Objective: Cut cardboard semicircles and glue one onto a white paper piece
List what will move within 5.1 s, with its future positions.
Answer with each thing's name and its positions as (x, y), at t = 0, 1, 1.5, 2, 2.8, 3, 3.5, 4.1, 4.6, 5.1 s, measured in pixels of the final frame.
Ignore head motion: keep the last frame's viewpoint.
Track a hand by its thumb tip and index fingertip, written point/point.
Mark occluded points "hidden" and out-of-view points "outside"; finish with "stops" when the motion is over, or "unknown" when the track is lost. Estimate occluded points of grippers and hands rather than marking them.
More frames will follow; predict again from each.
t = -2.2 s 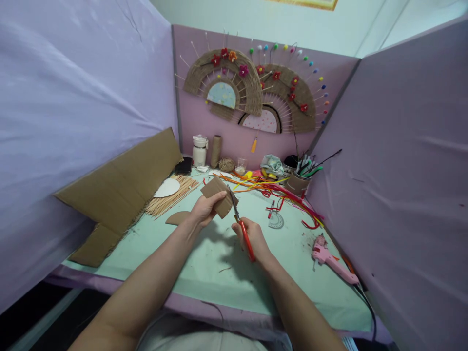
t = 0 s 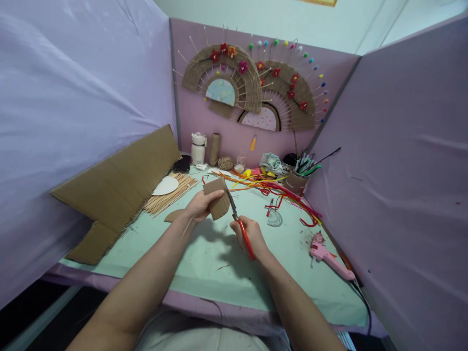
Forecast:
small brown cardboard piece: (216, 197) (219, 202) (220, 203) (219, 202) (218, 205) stops
left hand: (226, 191)/(223, 189) (229, 196)/(225, 195) (230, 197)/(226, 196) (227, 193)/(224, 195) (226, 198)/(224, 199) (227, 199)/(225, 199) (227, 200)/(225, 201) (226, 196)/(224, 198) (227, 201)/(225, 203) (227, 201)/(225, 203)

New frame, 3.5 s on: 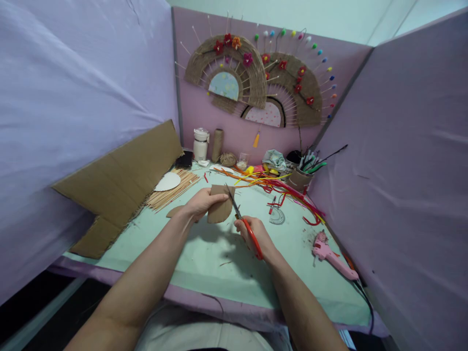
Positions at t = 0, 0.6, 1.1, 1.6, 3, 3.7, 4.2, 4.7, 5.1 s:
small brown cardboard piece: (221, 204) (220, 203) (221, 206) (220, 206) (222, 210) stops

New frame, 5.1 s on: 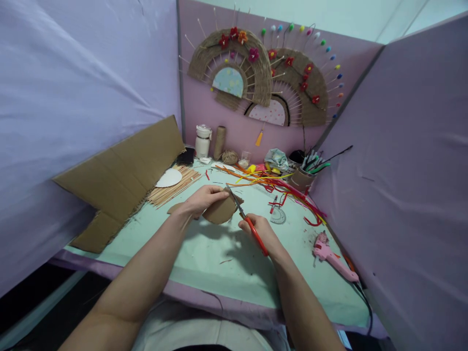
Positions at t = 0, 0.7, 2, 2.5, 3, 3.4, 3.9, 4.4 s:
red-handled scissors: (244, 217) (244, 218) (249, 215) (258, 208) (275, 204) (270, 204) (252, 210) (243, 214)
small brown cardboard piece: (221, 209) (219, 212) (220, 212) (231, 214) (244, 197) (237, 196) (221, 181) (219, 179)
left hand: (231, 194)/(228, 200) (230, 199)/(231, 205) (233, 199)/(230, 205) (239, 203)/(240, 200) (243, 205)/(243, 204) (238, 193)/(236, 195) (231, 189)/(229, 187) (232, 190)/(228, 188)
right hand: (239, 223)/(247, 230) (238, 224)/(247, 232) (241, 216)/(248, 226) (241, 211)/(251, 214) (257, 200)/(264, 207) (250, 203)/(257, 210) (242, 210)/(244, 217) (236, 221)/(239, 226)

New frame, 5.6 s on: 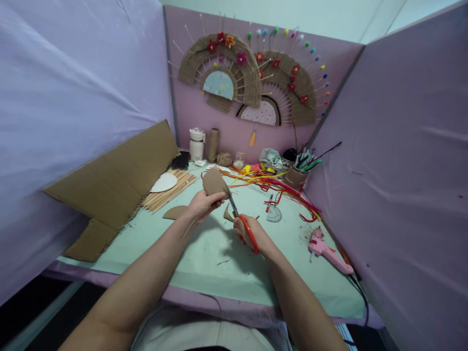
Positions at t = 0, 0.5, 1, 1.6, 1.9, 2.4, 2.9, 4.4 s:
small brown cardboard piece: (215, 184) (215, 184) (212, 184) (215, 189) (216, 189) (217, 190) (214, 190) (217, 195)
left hand: (227, 194)/(224, 192) (228, 194)/(224, 192) (221, 187)/(218, 185) (227, 192)/(223, 191) (228, 193)/(223, 193) (229, 193)/(223, 193) (221, 189)/(217, 189) (226, 192)/(222, 191)

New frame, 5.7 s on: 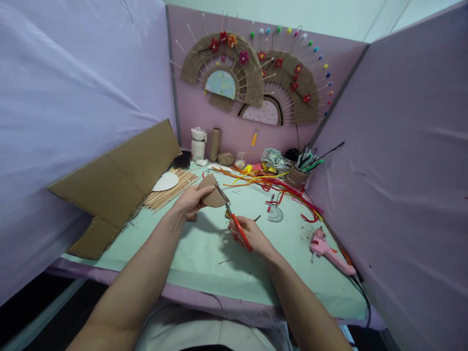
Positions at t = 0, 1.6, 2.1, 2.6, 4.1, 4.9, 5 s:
red-handled scissors: (231, 214) hidden (233, 223) (235, 228) (233, 230) (239, 219) (243, 215)
small brown cardboard piece: (212, 192) (222, 201) (218, 204) (219, 210) (217, 215) (224, 228) (221, 216)
left hand: (218, 187)/(215, 186) (228, 194)/(225, 197) (223, 193)/(220, 201) (224, 198)/(220, 206) (224, 194)/(217, 207) (229, 202)/(219, 214) (226, 197)/(218, 210)

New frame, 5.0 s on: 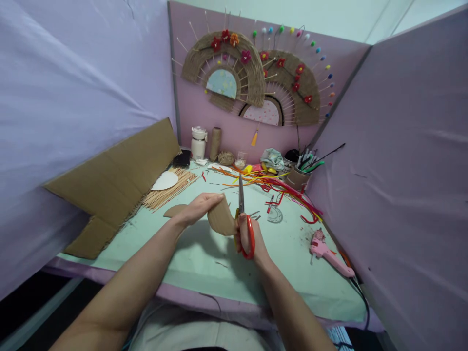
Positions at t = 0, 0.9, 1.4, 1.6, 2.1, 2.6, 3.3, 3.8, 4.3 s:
red-handled scissors: (243, 216) (246, 204) (230, 218) (230, 221) (230, 225) (235, 218) (242, 209) (249, 207) (237, 213)
small brown cardboard piece: (221, 216) (220, 201) (214, 207) (214, 209) (214, 211) (212, 211) (218, 199) (221, 195) (214, 204)
left hand: (226, 197)/(217, 211) (214, 186)/(214, 194) (213, 188)/(212, 196) (216, 191)/(213, 199) (218, 193)/(212, 203) (218, 193)/(210, 202) (211, 186)/(212, 191) (212, 188)/(217, 189) (210, 187)/(209, 193)
right hand: (242, 211)/(235, 231) (227, 209)/(233, 210) (227, 218)/(222, 229) (227, 222)/(222, 236) (219, 224)/(224, 244) unknown

